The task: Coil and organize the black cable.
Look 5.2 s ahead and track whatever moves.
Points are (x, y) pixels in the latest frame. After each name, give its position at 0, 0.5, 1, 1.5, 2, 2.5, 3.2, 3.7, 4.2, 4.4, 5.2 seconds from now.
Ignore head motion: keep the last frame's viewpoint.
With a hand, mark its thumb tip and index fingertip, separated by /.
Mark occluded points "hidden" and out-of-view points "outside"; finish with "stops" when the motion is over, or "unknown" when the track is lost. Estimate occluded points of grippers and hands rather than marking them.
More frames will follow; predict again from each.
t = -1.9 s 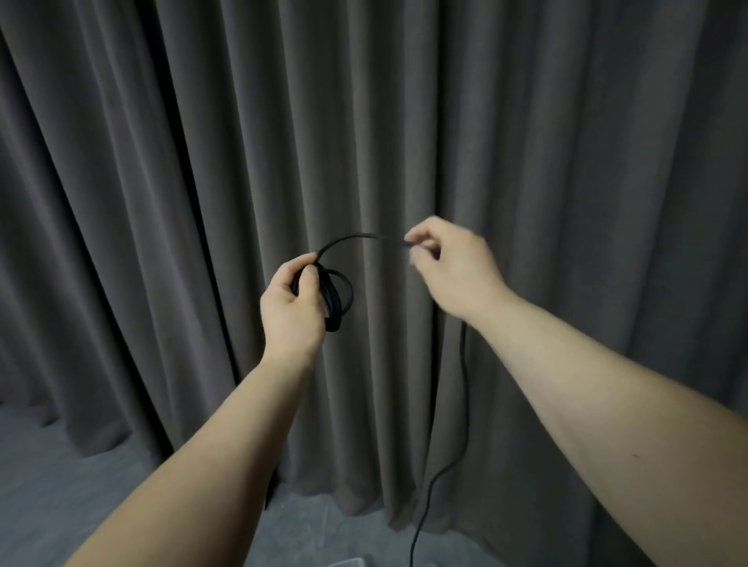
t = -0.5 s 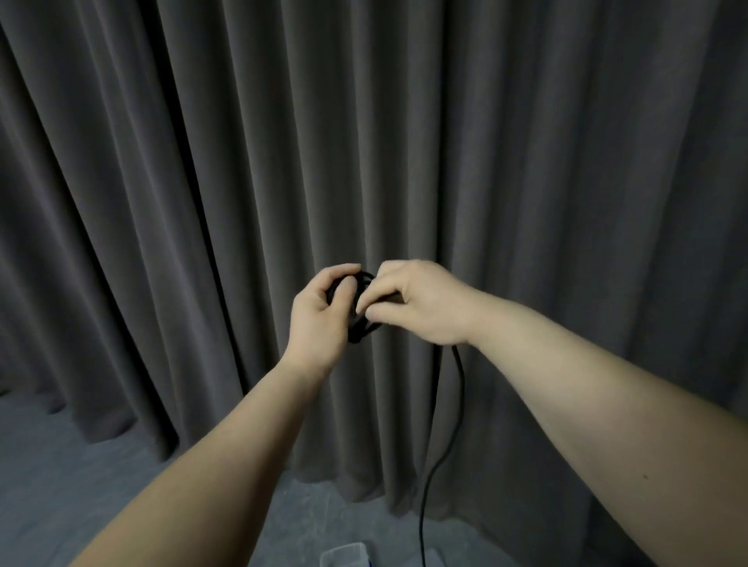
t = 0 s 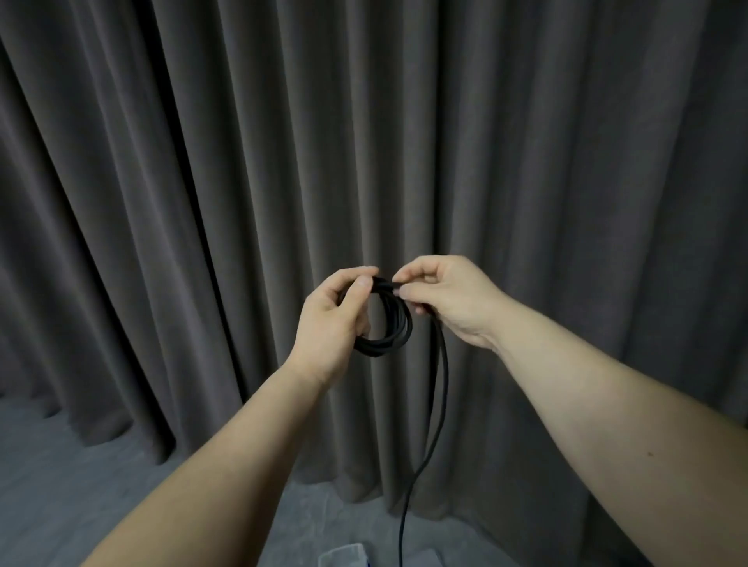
black cable: (381, 317) (367, 307) (379, 303) (392, 290) (379, 296) (390, 296) (389, 300) (382, 284) (309, 249) (310, 256) (369, 303)
left hand: (366, 276)/(380, 274) (356, 267)/(368, 264) (369, 269)/(375, 259) (373, 245)/(381, 239) (351, 259)/(359, 250) (389, 275)/(383, 249) (402, 286)/(389, 250) (389, 258)/(380, 233) (279, 211)/(288, 207) (294, 224)/(294, 212) (349, 260)/(366, 257)
right hand: (394, 293)/(395, 287) (393, 306)/(404, 302) (397, 276)/(388, 265) (411, 260)/(395, 241) (369, 320)/(397, 240) (365, 346)/(390, 241) (375, 345)/(389, 253) (358, 336)/(382, 239) (427, 300)/(435, 298) (407, 303)/(411, 306) (370, 288)/(385, 276)

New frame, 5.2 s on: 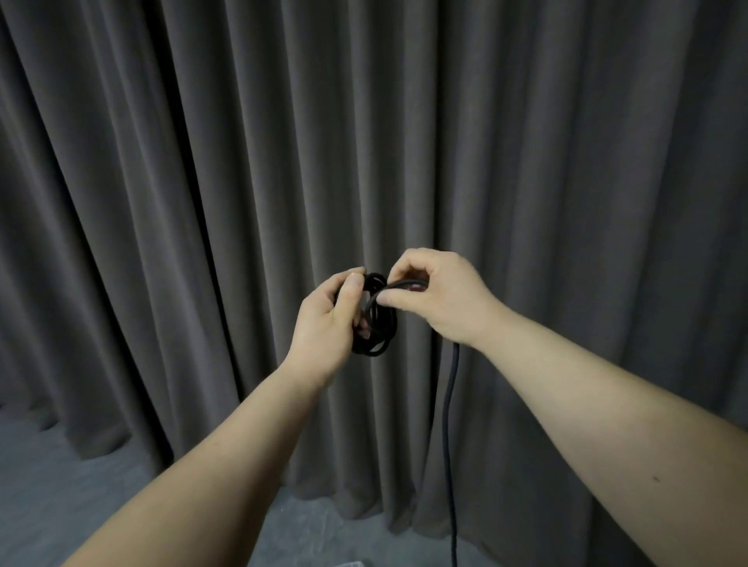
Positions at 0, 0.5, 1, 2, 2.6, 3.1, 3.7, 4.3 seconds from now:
black cable: (373, 314) (393, 323) (387, 325) (382, 323) (384, 320) (397, 318) (369, 311) (383, 309)
left hand: (355, 274)/(370, 271) (372, 268)/(395, 277) (363, 279)/(381, 278) (357, 275)/(377, 274) (386, 286)/(387, 270) (398, 297)/(402, 267) (365, 277)/(366, 261) (392, 295)/(385, 259)
right hand: (374, 300)/(389, 289) (372, 302)/(414, 299) (388, 295)/(393, 295) (396, 278)/(413, 304) (402, 280)/(385, 258) (418, 259)/(400, 285) (364, 369)/(390, 253) (380, 366)/(385, 255)

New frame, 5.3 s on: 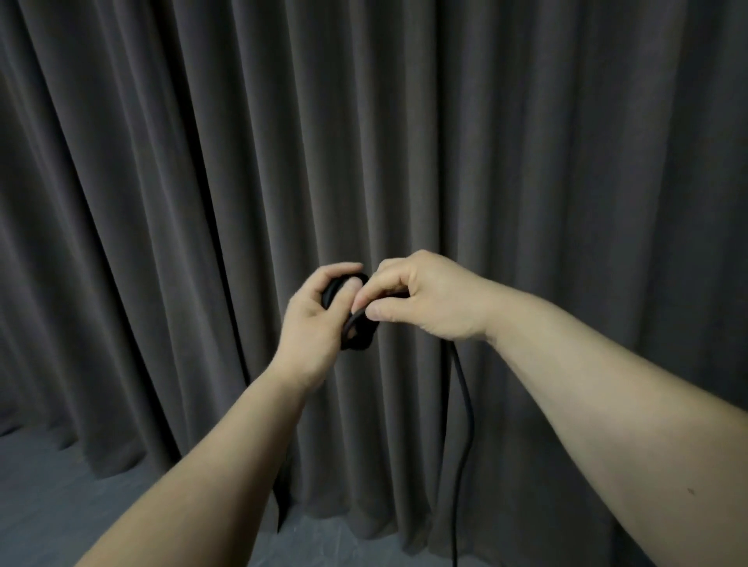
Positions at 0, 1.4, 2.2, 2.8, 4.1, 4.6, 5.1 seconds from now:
black cable: (352, 312) (381, 306) (368, 301) (292, 276) (384, 323) (382, 298) (391, 288)
left hand: (357, 278)/(363, 270) (388, 273)/(378, 251) (351, 264)/(361, 250) (278, 243)/(278, 231) (381, 290)/(390, 270) (379, 262)/(387, 247) (403, 279)/(382, 233)
right hand: (365, 311)/(345, 312) (396, 280)/(383, 258) (388, 279)/(380, 278) (381, 345)/(370, 349) (407, 271)/(403, 264) (404, 259)/(380, 250) (422, 240)/(400, 270)

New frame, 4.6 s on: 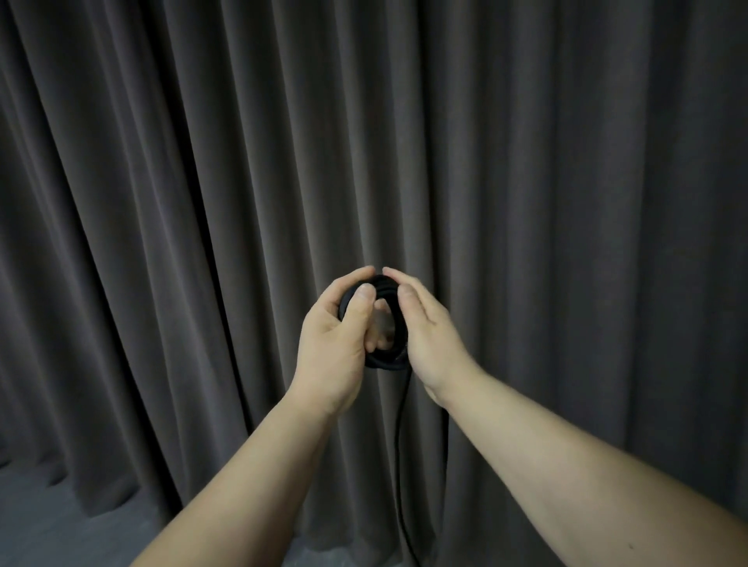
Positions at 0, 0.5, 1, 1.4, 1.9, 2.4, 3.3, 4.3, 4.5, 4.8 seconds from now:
black cable: (376, 323) (384, 312) (375, 311) (371, 310) (293, 283) (328, 319) (360, 339) (359, 327) stops
left hand: (372, 287)/(380, 273) (395, 303)/(374, 260) (375, 286)/(369, 257) (375, 286)/(364, 263) (268, 252)/(272, 238) (330, 289)/(336, 274) (367, 311)/(364, 293) (352, 302)/(351, 281) (355, 305)/(352, 281) (344, 298)/(345, 280)
right hand: (397, 283)/(373, 275) (413, 264)/(393, 294) (407, 266)/(387, 299) (399, 269)/(372, 302) (383, 372)/(378, 354) (353, 333)/(319, 341) (388, 297)/(384, 291) (385, 311)/(381, 282) (388, 307)/(379, 284) (377, 309)/(370, 283)

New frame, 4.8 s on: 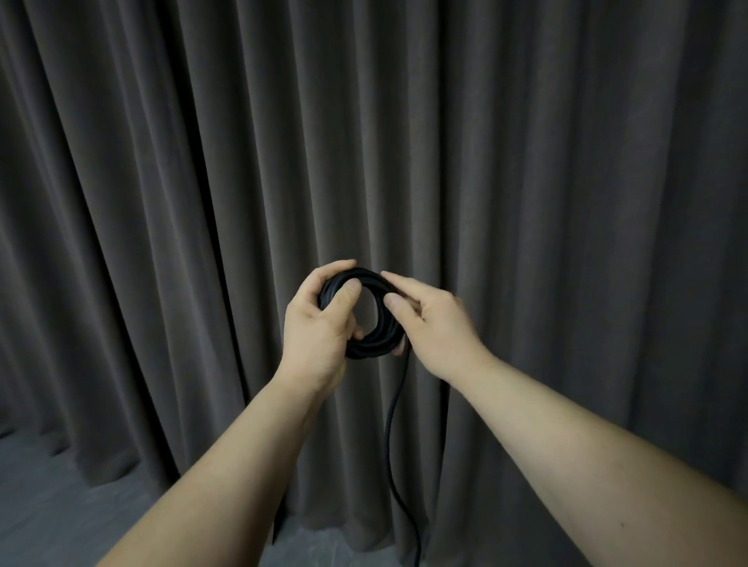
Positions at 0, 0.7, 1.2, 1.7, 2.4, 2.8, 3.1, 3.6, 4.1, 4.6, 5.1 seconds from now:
black cable: (362, 313) (303, 298) (327, 316) (367, 338) (360, 334) (366, 329) (361, 320) (328, 304) (309, 311) (305, 310) (292, 314)
left hand: (353, 282)/(355, 263) (287, 262)/(284, 253) (330, 277)/(329, 268) (350, 289)/(366, 288) (360, 304)/(363, 288) (360, 309)/(367, 284) (349, 298)/(350, 274) (315, 283)/(313, 259) (302, 282)/(297, 262) (299, 278)/(293, 263) (285, 283)/(279, 269)
right hand: (386, 295)/(380, 267) (410, 317)/(401, 316) (363, 344)/(335, 347) (361, 324)/(346, 321) (388, 318)/(384, 305) (390, 291)/(385, 287) (384, 307)/(374, 270) (392, 344)/(395, 342) (411, 307)/(409, 304) (406, 334)/(390, 322) (421, 340)/(403, 332)

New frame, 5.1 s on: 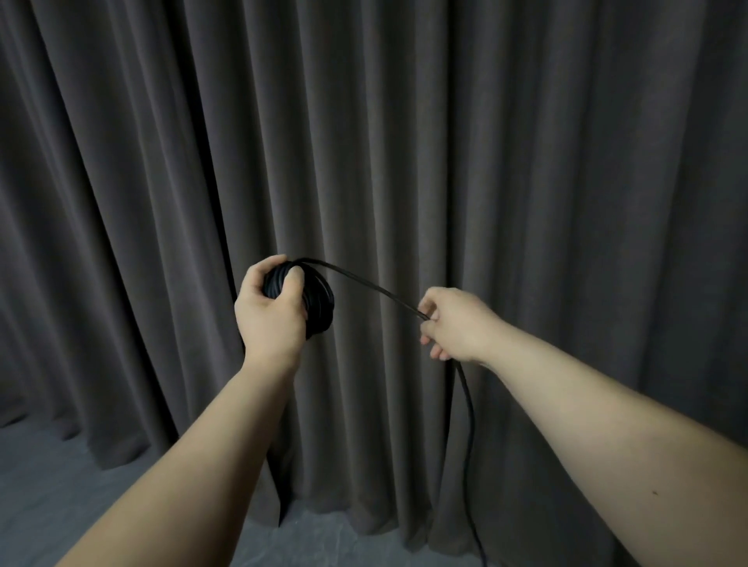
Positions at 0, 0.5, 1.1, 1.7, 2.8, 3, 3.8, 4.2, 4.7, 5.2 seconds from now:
black cable: (300, 299) (346, 312) (381, 310) (370, 312) (360, 305) (359, 303) (358, 304) (296, 282) (362, 314) (367, 318)
left hand: (294, 268)/(287, 253) (350, 288)/(348, 271) (361, 266)/(375, 264) (366, 283)/(362, 268) (354, 282)/(350, 257) (357, 275)/(347, 254) (361, 279)/(353, 254) (286, 256)/(277, 240) (329, 261)/(357, 272) (361, 279)/(361, 275)
right hand: (429, 326)/(411, 318) (388, 328)/(364, 346) (373, 287)/(381, 275) (398, 281)/(405, 280) (358, 361)/(364, 243) (348, 354)/(366, 242) (343, 351)/(369, 253) (407, 366)/(397, 345) (341, 300)/(334, 294) (390, 291)/(390, 279)

